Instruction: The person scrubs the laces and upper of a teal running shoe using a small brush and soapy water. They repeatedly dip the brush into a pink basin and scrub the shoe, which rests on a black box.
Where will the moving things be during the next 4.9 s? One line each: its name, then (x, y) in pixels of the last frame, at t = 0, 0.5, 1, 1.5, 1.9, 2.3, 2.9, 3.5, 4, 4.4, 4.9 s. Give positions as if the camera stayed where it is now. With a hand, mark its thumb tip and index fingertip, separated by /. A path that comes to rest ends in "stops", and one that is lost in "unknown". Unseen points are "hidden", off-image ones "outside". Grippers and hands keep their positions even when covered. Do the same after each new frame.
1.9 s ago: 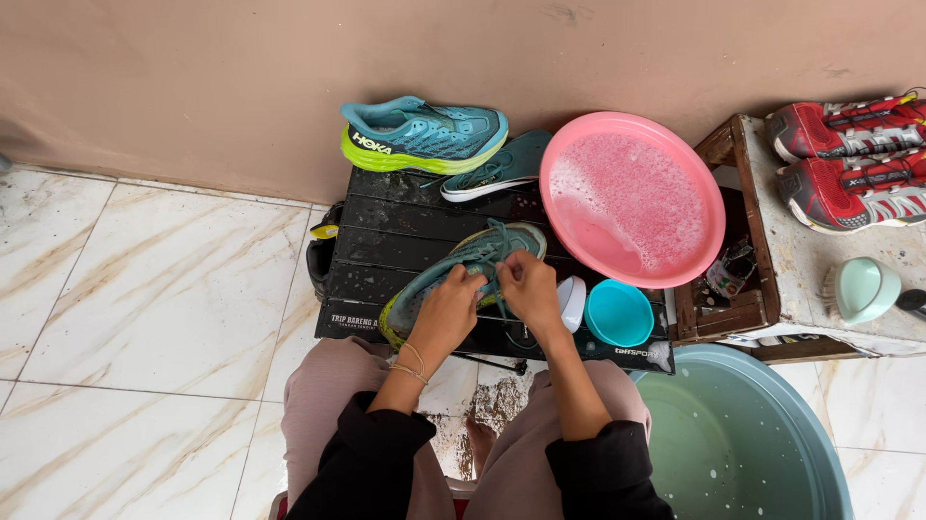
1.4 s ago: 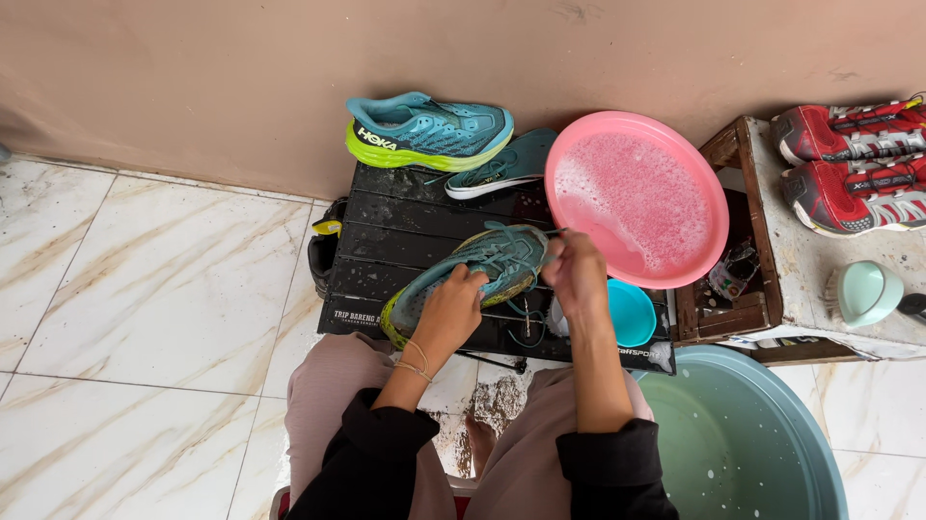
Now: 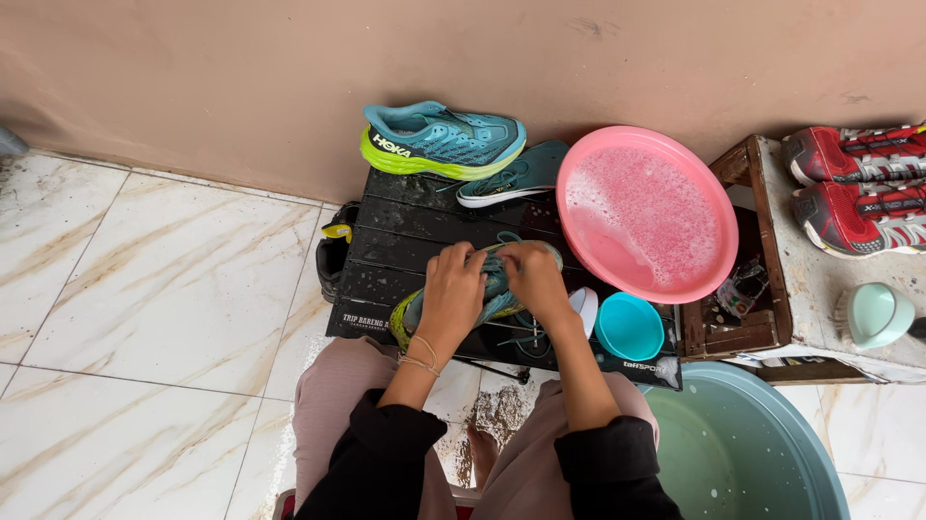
left hand: (482, 273)/(482, 259) (477, 278)/(479, 275) (477, 280)/(478, 272) (470, 283)/(477, 271) (470, 282)/(481, 276) (472, 282)/(483, 277) (478, 282)/(487, 275) (474, 280)/(481, 274) (471, 285)/(481, 275) (464, 269)/(467, 258) (485, 276)/(483, 268)
right hand: (507, 258)/(497, 250) (507, 265)/(509, 269) (504, 263)/(489, 253) (504, 260)/(487, 248) (530, 241)/(521, 235) (518, 247)/(510, 242) (508, 264)/(507, 265) (548, 261)/(555, 239) (521, 248)/(515, 253) (544, 311)/(540, 322) (504, 290)/(512, 293)

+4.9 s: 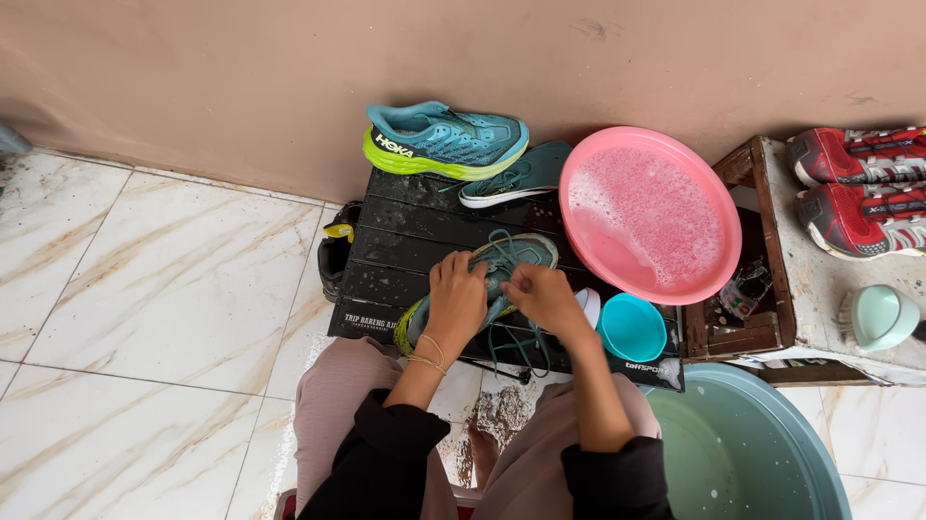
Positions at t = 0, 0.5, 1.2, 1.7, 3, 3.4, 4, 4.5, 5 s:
left hand: (487, 276)/(484, 268) (497, 282)/(496, 275) (488, 250)/(501, 249) (492, 286)/(512, 266) (505, 281)/(487, 280) (501, 249)/(500, 251) (505, 264)/(502, 261) (506, 242)/(514, 232) (506, 270)/(505, 262)
right hand: (506, 290)/(514, 293) (520, 287)/(510, 273) (546, 239)/(534, 266) (507, 275)/(513, 273) (554, 234)/(529, 233) (529, 271)/(514, 239) (543, 238)/(538, 243) (509, 249)/(505, 249) (536, 246)/(529, 242)

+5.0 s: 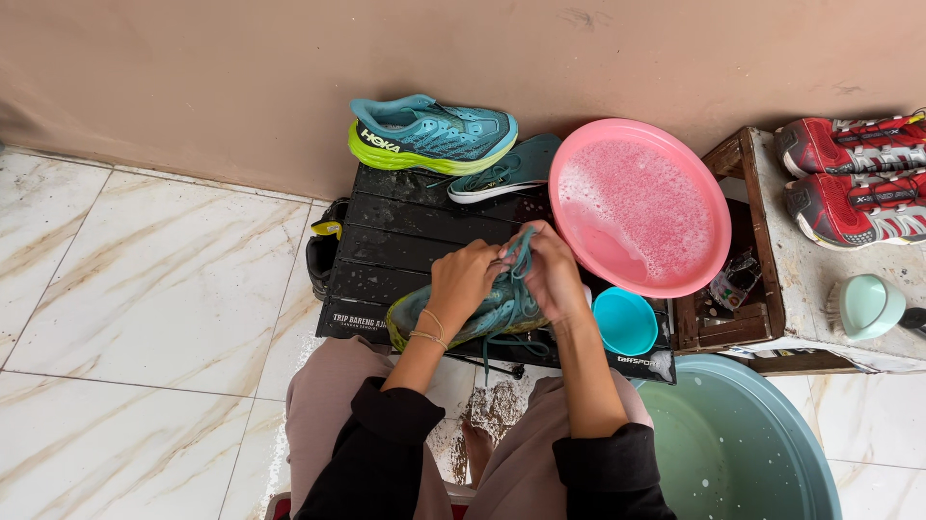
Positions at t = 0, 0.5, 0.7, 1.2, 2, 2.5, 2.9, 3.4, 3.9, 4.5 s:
teal running shoe with lime sole and laces: (470, 305) (471, 306) (472, 308) (469, 307) (462, 291) stops
left hand: (499, 264)/(498, 256) (505, 293)/(503, 266) (495, 280)/(504, 273) (492, 276)/(510, 273) (488, 271)/(498, 261) (493, 260)/(498, 259) (437, 206)/(457, 218) (464, 258)/(469, 212) (501, 295)/(489, 255) (473, 292)/(494, 266)
right hand: (528, 240)/(521, 235) (519, 278)/(519, 274) (522, 279)/(524, 280) (515, 248)/(508, 242) (507, 298)/(515, 294) (523, 264)/(504, 255) (497, 274)/(505, 278) (510, 260)/(508, 261) (509, 258)/(501, 264) (503, 289)/(504, 280)

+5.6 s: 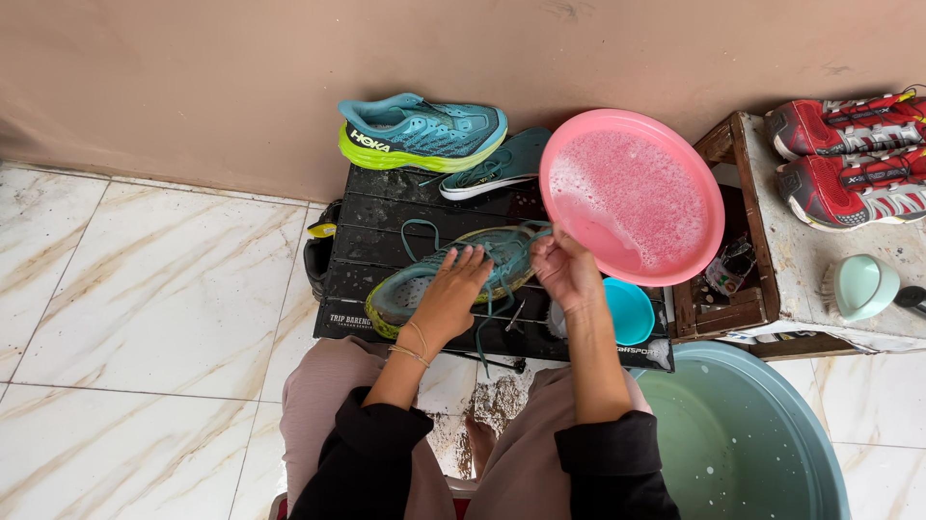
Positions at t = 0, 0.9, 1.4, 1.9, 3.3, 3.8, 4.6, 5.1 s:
left hand: (457, 305)/(492, 261) (462, 302)/(492, 263) (446, 306)/(465, 260) (455, 306)/(442, 240) (481, 277)/(473, 253) (499, 284)/(498, 263) (513, 287)/(523, 252) (485, 236)/(471, 203)
right hand: (552, 225)/(551, 234) (535, 240)/(557, 230) (507, 292)/(507, 293) (518, 285)/(510, 270) (504, 269)/(508, 268) (504, 265)/(499, 239) (530, 242)/(517, 245) (514, 277)/(514, 275)

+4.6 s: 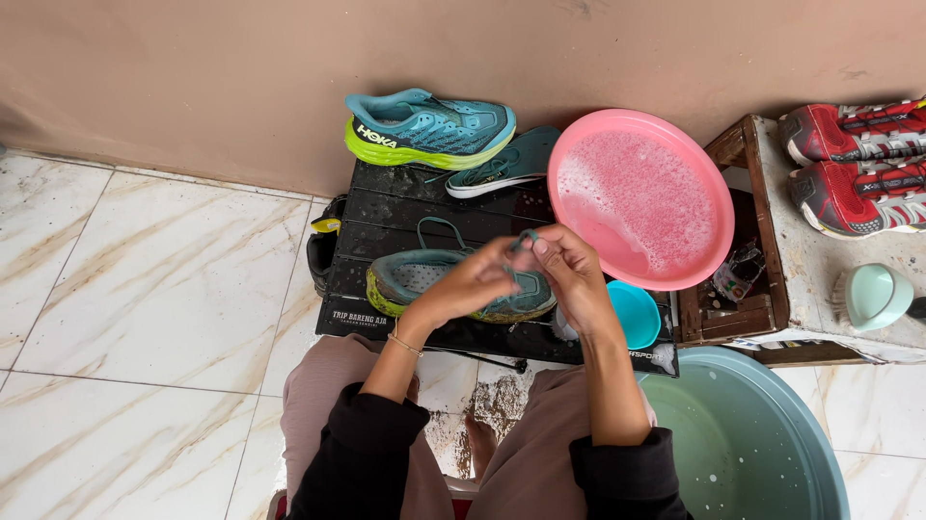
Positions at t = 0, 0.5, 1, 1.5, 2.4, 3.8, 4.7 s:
left hand: (518, 286)/(528, 250) (490, 233)/(476, 200) (487, 301)/(495, 257) (484, 308)/(480, 255) (495, 271)/(489, 252) (499, 266)/(500, 256) (479, 304)/(472, 248)
right hand: (536, 241)/(522, 243) (517, 275)/(517, 274) (512, 267)/(517, 273) (510, 283)/(518, 283) (511, 253)/(517, 244) (513, 261)/(512, 253) (534, 262)/(527, 271)

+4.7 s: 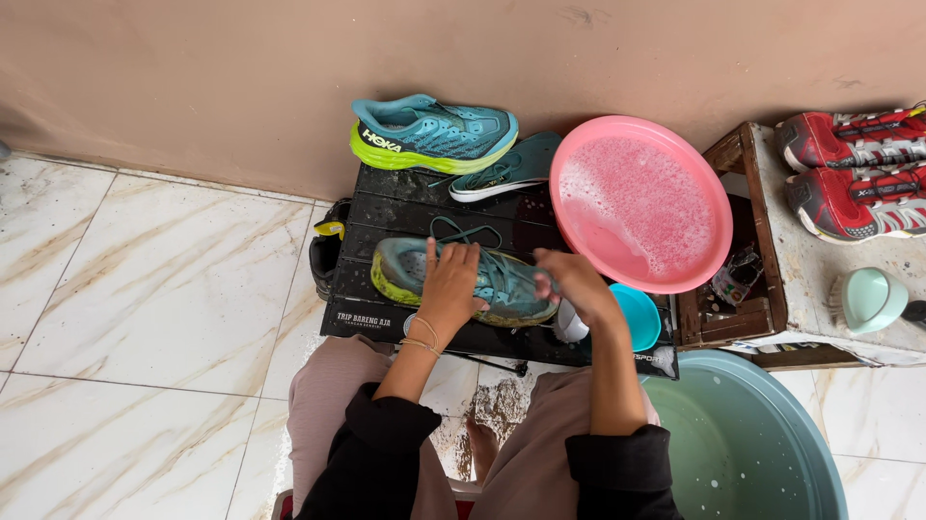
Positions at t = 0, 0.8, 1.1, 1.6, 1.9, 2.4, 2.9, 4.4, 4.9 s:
left hand: (483, 304)/(476, 249) (462, 308)/(436, 249) (465, 304)/(424, 252) (483, 318)/(437, 266) (480, 280)/(466, 255) (474, 250)/(461, 255) (477, 251)/(471, 263) (464, 246)/(456, 257) (478, 248)/(466, 261)
right hand: (538, 262)/(531, 271) (528, 285)/(528, 288) (514, 279)/(514, 282) (529, 280)/(527, 294) (520, 278)/(521, 272) (518, 269)/(521, 276) (536, 275)/(538, 258) (556, 256)/(561, 270) (517, 277)/(525, 247)

